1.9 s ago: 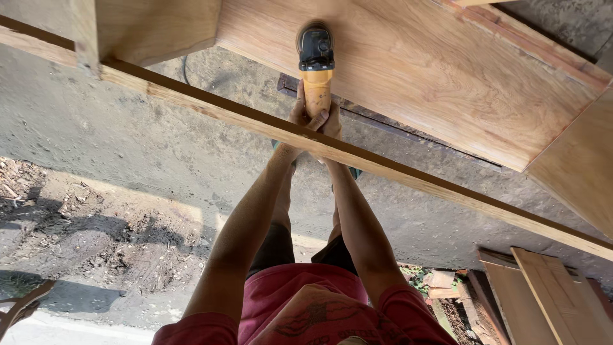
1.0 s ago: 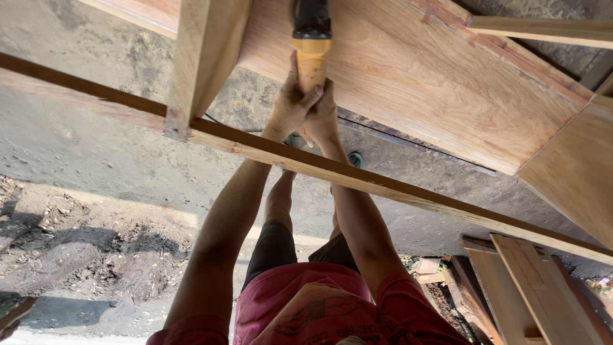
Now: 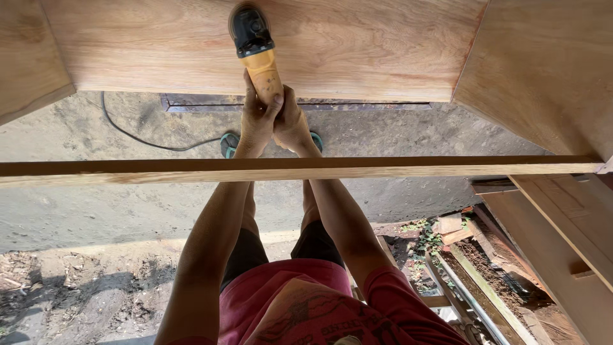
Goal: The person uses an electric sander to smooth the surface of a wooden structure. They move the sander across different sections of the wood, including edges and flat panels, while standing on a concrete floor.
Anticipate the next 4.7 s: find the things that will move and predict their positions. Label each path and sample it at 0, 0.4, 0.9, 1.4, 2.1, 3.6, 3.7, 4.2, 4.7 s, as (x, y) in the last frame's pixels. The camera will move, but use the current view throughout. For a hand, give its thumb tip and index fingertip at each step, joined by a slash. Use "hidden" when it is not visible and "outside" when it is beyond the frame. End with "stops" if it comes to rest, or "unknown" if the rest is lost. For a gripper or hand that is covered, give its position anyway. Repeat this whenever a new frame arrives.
yellow and black electric sander: (257, 55) (339, 69) (239, 75) (88, 83) (152, 73) (358, 74) (348, 71) (363, 73) (408, 65)
left hand: (283, 96)/(248, 72) (341, 113)/(315, 78) (260, 113)/(226, 88) (132, 118)/(105, 104) (180, 112)/(145, 90) (362, 112)/(335, 79) (354, 110)/(327, 81) (373, 111)/(345, 85) (405, 104)/(391, 69)
right hand: (268, 105)/(279, 92) (317, 113)/(332, 100) (239, 124)/(255, 103) (134, 131)/(141, 106) (163, 124)/(176, 106) (338, 112)/(354, 101) (334, 111)/(347, 99) (358, 110)/(366, 104) (390, 102)/(399, 97)

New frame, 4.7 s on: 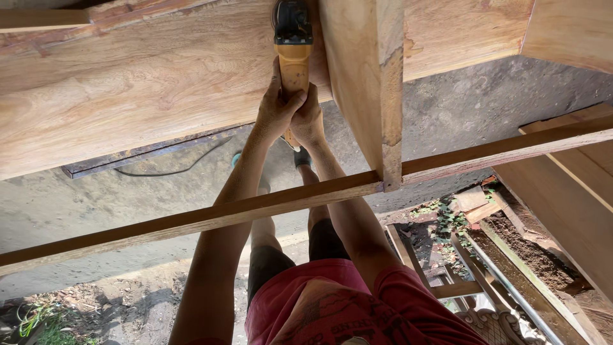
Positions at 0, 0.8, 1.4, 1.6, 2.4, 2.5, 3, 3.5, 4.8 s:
yellow and black electric sander: (293, 48) (304, 46) (299, 44) (301, 33) (333, 81) (331, 64) (344, 51) (350, 60) (366, 79)
left hand: (304, 94)/(277, 58) (313, 91)/(284, 54) (309, 93)/(280, 56) (310, 80)/(281, 40) (337, 121)/(315, 83) (336, 108)/(312, 69) (348, 87)/(329, 49) (350, 102)/(335, 73) (364, 120)/(350, 101)
right hand: (286, 97)/(300, 86) (293, 94)/(305, 85) (290, 94)/(303, 84) (293, 82)/(302, 72) (311, 119)/(324, 112) (314, 107)/(326, 100) (326, 90)/(340, 81) (336, 106)/(341, 99) (343, 119)/(357, 105)

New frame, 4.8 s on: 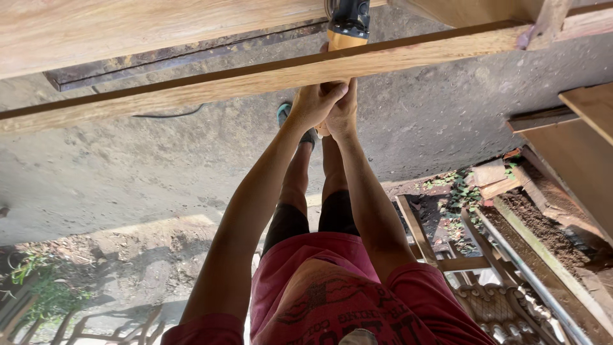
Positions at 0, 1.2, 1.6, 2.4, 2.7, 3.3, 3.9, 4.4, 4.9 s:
yellow and black electric sander: (347, 38) (247, 66) (161, 100) (292, 63) (299, 55) (269, 69) (193, 71) (269, 53) (189, 73)
left hand: (344, 88)/(329, 65) (267, 99)/(233, 75) (194, 125)/(171, 111) (304, 104)/(274, 76) (309, 97)/(281, 66) (282, 108)/(253, 80) (224, 103)/(200, 86) (281, 93)/(254, 66) (218, 104)/(196, 86)
right hand: (320, 85)/(337, 69) (259, 106)/(268, 97) (190, 128)/(204, 113) (288, 109)/(303, 97) (287, 104)/(307, 92) (271, 112)/(285, 100) (210, 115)/(223, 97) (264, 99)/(279, 87) (206, 111)/(220, 97)

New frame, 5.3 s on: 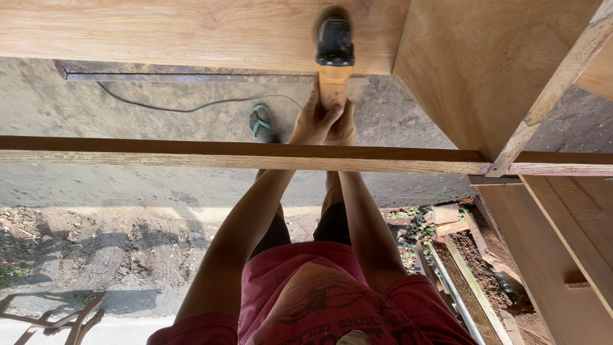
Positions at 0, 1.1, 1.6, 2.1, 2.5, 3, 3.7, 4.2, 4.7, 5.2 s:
yellow and black electric sander: (334, 67) (356, 62) (281, 63) (274, 33) (290, 57) (341, 52) (359, 55) (355, 38) (374, 26) (362, 36)
left hand: (342, 106)/(316, 73) (355, 106)/(332, 69) (301, 102)/(275, 74) (295, 78)/(272, 55) (307, 98)/(279, 70) (350, 95)/(317, 63) (371, 94)/(345, 58) (364, 82)/(333, 47) (379, 74)/(347, 34) (367, 81)/(338, 44)
right hand: (318, 110)/(337, 100) (331, 107)/(345, 98) (278, 120)/(288, 95) (279, 91)/(293, 78) (288, 109)/(305, 92) (325, 99)/(344, 90) (344, 100)/(362, 90) (342, 88)/(354, 81) (354, 78)/(368, 70) (343, 87)/(357, 80)

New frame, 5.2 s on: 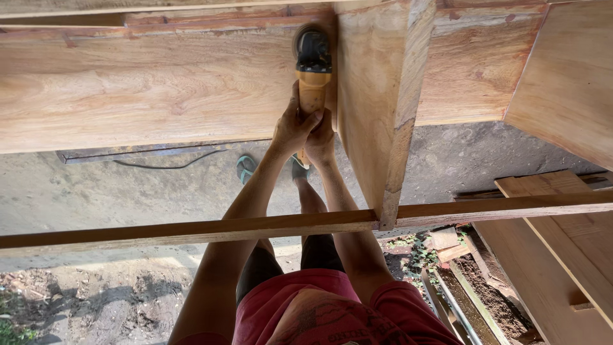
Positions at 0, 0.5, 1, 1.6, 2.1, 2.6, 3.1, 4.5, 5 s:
yellow and black electric sander: (313, 74) (265, 93) (173, 90) (138, 87) (291, 63) (272, 67) (250, 71) (221, 81) (270, 76)
left hand: (321, 111)/(294, 82) (278, 125)/(255, 103) (192, 122)/(166, 105) (158, 120)/(143, 105) (293, 104)/(265, 72) (285, 102)/(255, 78) (269, 106)/(247, 85) (235, 115)/(208, 93) (282, 110)/(255, 84)
right hand: (303, 117)/(315, 110) (267, 132)/(280, 123) (188, 136)/(204, 123) (160, 131)/(172, 118) (271, 111)/(289, 100) (271, 112)/(286, 103) (263, 112)/(274, 105) (219, 124)/(230, 111) (266, 119)/(283, 108)

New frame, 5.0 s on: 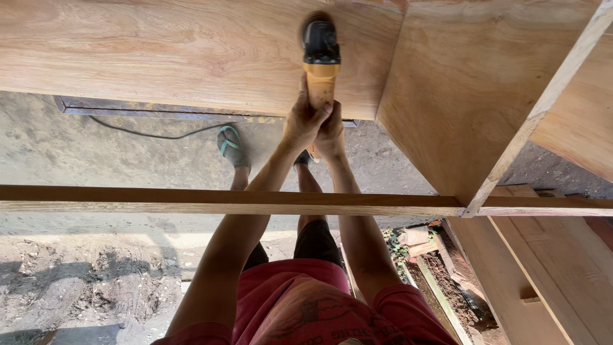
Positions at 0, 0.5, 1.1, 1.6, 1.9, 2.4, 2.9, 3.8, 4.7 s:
yellow and black electric sander: (321, 65) (329, 62) (358, 66) (303, 72) (248, 61) (121, 44) (95, 48) (133, 43) (43, 30)
left hand: (333, 102)/(302, 72) (340, 99)/(308, 71) (368, 105)/(340, 74) (315, 114)/(284, 86) (266, 102)/(231, 76) (153, 84)/(121, 65) (125, 90)/(97, 70) (158, 86)/(126, 62) (84, 68)/(60, 56)
right hand: (308, 109)/(326, 100) (318, 106)/(332, 96) (346, 108)/(356, 99) (298, 119)/(312, 108) (252, 114)/(267, 100) (152, 102)/(163, 84) (127, 107)/(136, 89) (150, 101)/(168, 85) (101, 88)/(112, 71)

